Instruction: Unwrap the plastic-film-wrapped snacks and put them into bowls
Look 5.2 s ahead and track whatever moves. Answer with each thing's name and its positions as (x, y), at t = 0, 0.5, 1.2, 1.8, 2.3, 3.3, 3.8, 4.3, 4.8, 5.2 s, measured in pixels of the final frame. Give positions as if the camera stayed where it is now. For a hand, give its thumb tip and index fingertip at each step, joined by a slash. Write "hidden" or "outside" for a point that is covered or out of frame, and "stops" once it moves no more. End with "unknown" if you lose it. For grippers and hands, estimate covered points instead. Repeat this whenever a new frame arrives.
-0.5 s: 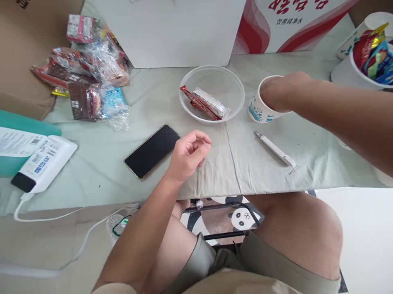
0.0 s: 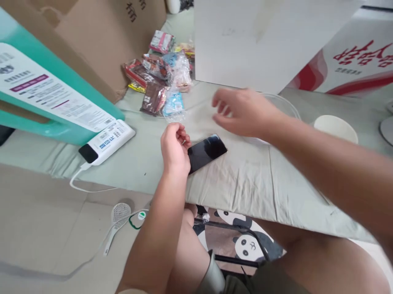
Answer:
bunch of blue snack packets: (174, 105) (175, 100) (253, 168) (271, 180) (269, 170) (265, 166) (266, 167) (261, 161) (279, 178) (268, 165)
clear plastic film sheet: (175, 111) (176, 104) (254, 179) (273, 178) (268, 169) (263, 164) (263, 164) (256, 157) (276, 175) (278, 182)
white utility knife: (321, 183) (321, 183) (321, 183) (321, 183) (310, 182) (280, 181) (279, 189) (301, 178) (311, 177) (311, 177)
left hand: (183, 124)/(181, 130) (166, 127)/(163, 135) (250, 162)/(250, 149) (275, 174)/(272, 174) (266, 171)/(270, 153) (262, 167)/(260, 162) (268, 164)/(253, 158) (255, 151)/(243, 148) (274, 166)/(263, 157) (263, 160)/(249, 146)
right hand: (215, 115)/(214, 107) (170, 110)/(178, 86) (265, 180)/(270, 153) (274, 185)/(278, 184) (305, 165)/(304, 163) (277, 171)/(271, 189) (272, 185)/(279, 206) (298, 183)/(310, 201) (287, 185)/(293, 172) (303, 203)/(303, 202)

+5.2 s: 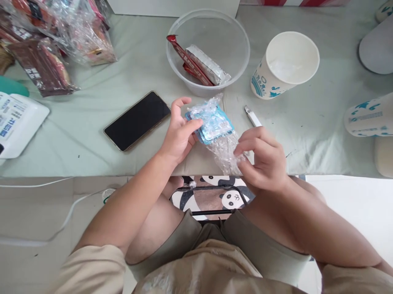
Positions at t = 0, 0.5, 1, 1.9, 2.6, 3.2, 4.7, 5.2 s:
bunch of blue snack packets: (210, 122) (215, 136) (211, 143) (203, 128) (207, 127) (213, 138) (216, 141) (222, 144)
clear plastic film sheet: (220, 139) (217, 153) (218, 150) (210, 124) (215, 119) (209, 134) (211, 136) (206, 133)
left hand: (202, 117)/(191, 103) (205, 112)/(209, 120) (209, 140)/(212, 111) (206, 133)/(206, 126) (189, 120)/(187, 120) (184, 107)/(184, 101) (202, 135)/(207, 116) (195, 151)/(204, 118)
right hand: (241, 155)/(236, 155) (237, 139)/(243, 140) (215, 141)/(219, 143) (224, 134)/(212, 128) (231, 123)/(231, 103) (224, 138)/(213, 135) (211, 150)/(211, 116) (218, 147)/(222, 132)

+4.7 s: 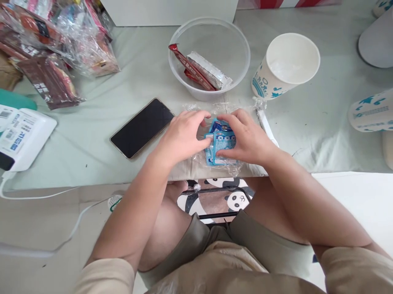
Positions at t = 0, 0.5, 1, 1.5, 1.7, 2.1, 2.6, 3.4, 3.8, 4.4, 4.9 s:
bunch of blue snack packets: (220, 143) (227, 146) (257, 122) (265, 11) (221, 48) (219, 45) stops
clear plastic film sheet: (216, 139) (210, 136) (216, 137) (216, 138) (216, 138) (216, 138) (219, 149) (226, 141) (218, 139) (206, 145) (199, 144)
left hand: (207, 138)/(210, 119) (200, 154)/(208, 121) (198, 148)/(210, 124) (202, 123)/(208, 117) (203, 122)/(208, 116) (200, 122)/(206, 115) (203, 137)/(206, 112) (199, 118)/(181, 130) (178, 100)/(150, 121) (197, 116)/(191, 124) (160, 101)/(157, 107)
right hand: (217, 152)/(214, 119) (223, 149)/(227, 134) (255, 114)/(270, 108) (252, 26)/outside (226, 31)/outside (237, 119)/(239, 102) (244, 129)/(238, 113) (280, 87)/(265, 118) (281, 86)/(269, 117) (235, 140)/(239, 110) (253, 121)/(254, 124)

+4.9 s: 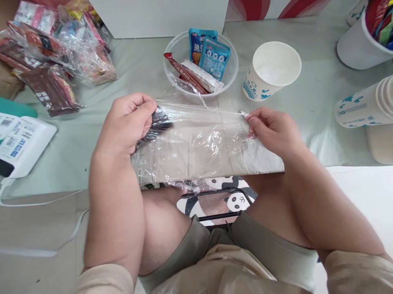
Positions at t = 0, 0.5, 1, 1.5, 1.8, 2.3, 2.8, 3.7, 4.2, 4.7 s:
clear plastic film sheet: (193, 144) (212, 114) (217, 120) (223, 130) (226, 134) (233, 137) (246, 130) (240, 137) (214, 128) (219, 134)
left hand: (156, 106)/(154, 111) (228, 171)/(215, 165) (217, 166)/(215, 176) (214, 211)/(215, 223) (198, 115)/(184, 114) (201, 127)/(184, 128) (185, 161)/(184, 162) (201, 136)/(200, 109) (181, 110)/(169, 102) (176, 128)/(167, 103)
right hand: (245, 121)/(245, 124) (261, 97)/(266, 103) (268, 92)/(271, 98) unknown

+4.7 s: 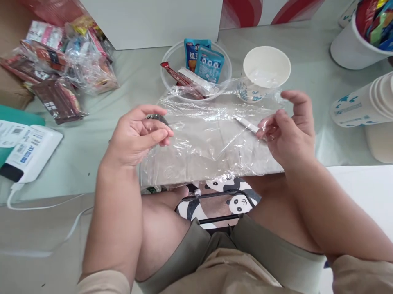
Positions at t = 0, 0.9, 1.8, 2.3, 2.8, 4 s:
clear plastic film sheet: (212, 137) (207, 141) (209, 146) (211, 160) (213, 157) (185, 152)
left hand: (172, 132)/(164, 109) (169, 105)/(156, 108) (165, 101)/(157, 106) (188, 111)/(204, 114) unknown
right hand: (269, 112)/(273, 96) (259, 118)/(271, 130) (267, 117)/(269, 112) (235, 145)/(232, 138) (231, 142)/(230, 147) (237, 137)/(237, 132)

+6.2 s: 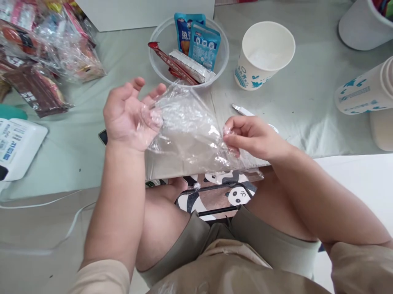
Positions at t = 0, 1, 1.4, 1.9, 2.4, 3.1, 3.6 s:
clear plastic film sheet: (187, 131) (218, 115) (230, 115) (217, 112) (209, 137) (214, 127) (215, 119)
left hand: (138, 82)/(142, 85) (203, 122)/(198, 124) (196, 117)/(189, 116) (201, 136)/(190, 105) (197, 135)/(193, 141) (207, 124)/(199, 121) (202, 133)/(197, 121)
right hand: (216, 144)/(227, 139) (237, 107)/(246, 115) (252, 97)/(263, 109) (236, 138)/(244, 98) (235, 126)/(232, 131) (223, 123)/(236, 91) (221, 125)/(228, 128)

